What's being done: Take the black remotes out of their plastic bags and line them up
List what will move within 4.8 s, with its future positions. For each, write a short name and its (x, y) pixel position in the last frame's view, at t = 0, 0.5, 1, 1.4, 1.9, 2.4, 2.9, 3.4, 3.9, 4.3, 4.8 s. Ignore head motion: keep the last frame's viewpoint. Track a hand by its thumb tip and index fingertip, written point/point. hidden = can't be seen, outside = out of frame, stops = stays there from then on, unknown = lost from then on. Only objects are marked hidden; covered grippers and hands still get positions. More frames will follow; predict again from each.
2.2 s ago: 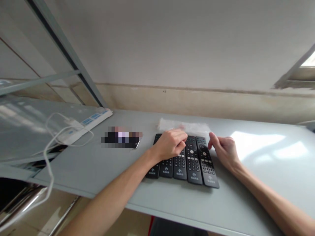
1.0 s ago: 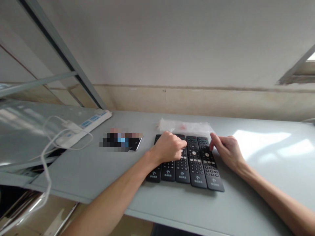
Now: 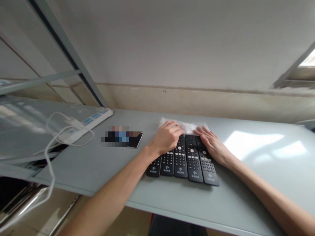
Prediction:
clear plastic bag: (184, 127) (185, 127) (185, 127) (188, 124) (203, 111) (189, 120) (168, 114) (176, 130) (178, 132) (174, 133) (176, 132)
left hand: (178, 133)/(182, 136) (177, 134)/(180, 137) (176, 132)/(176, 136) (180, 133)/(180, 135) (187, 131)/(185, 123) (188, 131)/(186, 132) (180, 122)/(176, 105) (170, 126)/(187, 115) (187, 138)/(194, 131) (186, 135)/(188, 138) (175, 135)/(194, 126)
right hand: (199, 138)/(192, 131) (201, 136)/(194, 128) (202, 134)/(196, 125) (210, 132)/(206, 117) (226, 142)/(229, 116) (215, 147)/(214, 120) (196, 148)/(194, 125) (195, 149)/(189, 138) (196, 142)/(200, 151) (198, 143)/(198, 141) (201, 145)/(200, 147)

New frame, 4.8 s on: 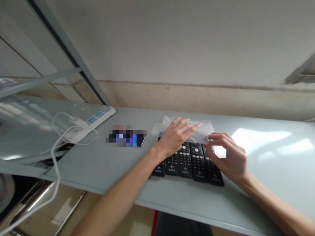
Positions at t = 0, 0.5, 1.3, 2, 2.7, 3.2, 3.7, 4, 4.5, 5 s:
black remote control: (212, 165) (212, 165) (212, 165) (212, 165) (215, 163) (224, 134) (216, 136) (202, 142) (207, 136) (172, 140)
clear plastic bag: (181, 132) (176, 133) (179, 133) (174, 133) (173, 137) (170, 134) (170, 135) (163, 131) (171, 140) (169, 140)
left hand: (179, 135)/(200, 126) (192, 141)/(193, 140) (184, 137)/(196, 134) (190, 141)/(193, 140) (190, 142)/(193, 140) (188, 139)/(191, 138) (189, 137)/(189, 135) (186, 133)/(186, 132) (194, 139)/(201, 121) (188, 138)/(192, 133)
right hand: (207, 146)/(206, 148) (202, 152)/(195, 147) (202, 150)/(195, 149) (196, 156)/(186, 144) (215, 172)/(219, 154) (237, 116)/(235, 123) (234, 128)/(233, 132) (220, 136)/(224, 137) (224, 130)/(233, 137) (204, 144)/(198, 141)

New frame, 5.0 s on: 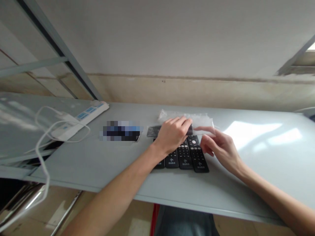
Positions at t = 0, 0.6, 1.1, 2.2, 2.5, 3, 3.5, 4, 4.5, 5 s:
black remote control: (170, 130) (203, 119) (228, 129) (243, 136) stops
clear plastic bag: (166, 131) (210, 116) (227, 122) (240, 126) stops
clear plastic bag: (187, 119) (187, 119) (187, 119) (186, 119) (193, 108) (174, 110) (210, 121) (183, 112) (189, 113) (185, 114)
left hand: (185, 130)/(189, 125) (187, 127)/(190, 116) (199, 131)/(195, 123) (186, 125)/(183, 129) (187, 125)/(184, 129) (197, 129)/(190, 112) (184, 123)/(194, 118) (173, 117)/(189, 110) (166, 121)/(185, 110) (174, 120)/(187, 112)
right hand: (203, 134)/(196, 131) (232, 114)/(230, 116) (221, 117)/(228, 110) (198, 135)/(193, 125) (209, 126)/(205, 112) (202, 136)/(194, 121) (196, 144)/(188, 129) (212, 128)/(220, 117) (216, 124)/(215, 121) (214, 126)/(213, 127)

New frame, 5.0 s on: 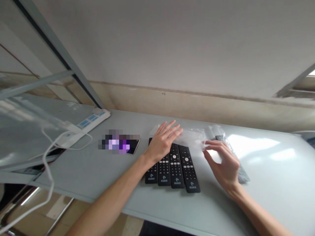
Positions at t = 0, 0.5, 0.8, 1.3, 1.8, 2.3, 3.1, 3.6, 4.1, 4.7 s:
black remote control: (188, 168) (188, 168) (188, 168) (188, 168) (188, 168) (188, 168) (198, 176) (211, 156) (211, 151) (212, 144)
clear plastic bag: (178, 136) (172, 140) (168, 140) (166, 144) (165, 145) (165, 147) (165, 144) (161, 141) (159, 135) (161, 139)
left hand: (169, 137)/(182, 131) (174, 141)/(186, 135) (176, 143)/(182, 138) (182, 149)/(184, 147) (183, 153)/(184, 152) (182, 152)/(183, 149) (179, 148)/(181, 148) (182, 147)/(182, 142) (173, 136)/(176, 136) (174, 138)/(174, 138)
right hand: (205, 150)/(204, 151) (197, 156)/(193, 152) (199, 159)/(189, 153) (194, 165)/(179, 158) (187, 168)/(176, 158) (192, 166)/(181, 161) (204, 181)/(200, 163) (228, 137)/(223, 140) (227, 140)/(224, 144) (237, 139)/(230, 143)

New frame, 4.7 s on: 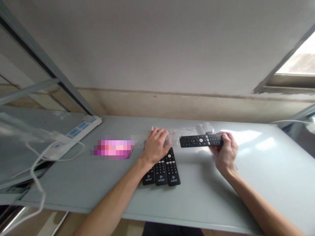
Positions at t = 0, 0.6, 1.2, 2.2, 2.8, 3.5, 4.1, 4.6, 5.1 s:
black remote control: (202, 140) (200, 141) (180, 145) (182, 144) (213, 156) (221, 158) stops
clear plastic bag: (155, 140) (156, 141) (165, 145) (189, 141) (211, 149) (219, 153) stops
clear plastic bag: (176, 132) (176, 132) (176, 132) (176, 132) (176, 132) (176, 132) (176, 133) (171, 127) (188, 157)
left hand: (168, 139)/(168, 139) (170, 141)/(172, 137) (177, 151)/(185, 137) (178, 151)/(182, 137) (173, 145)/(174, 147) (174, 149)/(175, 150) (175, 148)/(175, 150) (181, 146)/(176, 124) (173, 143)/(186, 133)
right hand: (223, 133)/(218, 137) (217, 134)/(214, 138) (201, 140)/(207, 141) (199, 140)/(198, 133) (203, 143)/(208, 129) (184, 150)/(180, 137) (188, 149)/(185, 134) (197, 150)/(194, 132) unknown

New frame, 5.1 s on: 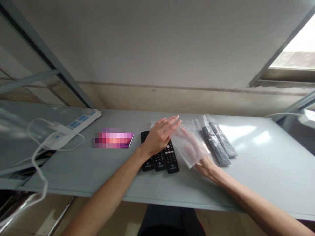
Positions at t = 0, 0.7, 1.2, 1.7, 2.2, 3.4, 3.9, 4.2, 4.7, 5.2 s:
clear plastic bag: (185, 142) (169, 137) (172, 140) (169, 134) (167, 132) (164, 134) (161, 135) (161, 135) (160, 137) (164, 135)
left hand: (170, 132)/(182, 121) (163, 128)/(171, 123) (166, 130)/(171, 126) (158, 131)/(175, 125) (174, 137)/(181, 128) (171, 136)/(175, 136) (168, 137)/(180, 135) (173, 140)/(177, 139) (171, 139)/(173, 142) (166, 138)/(181, 131)

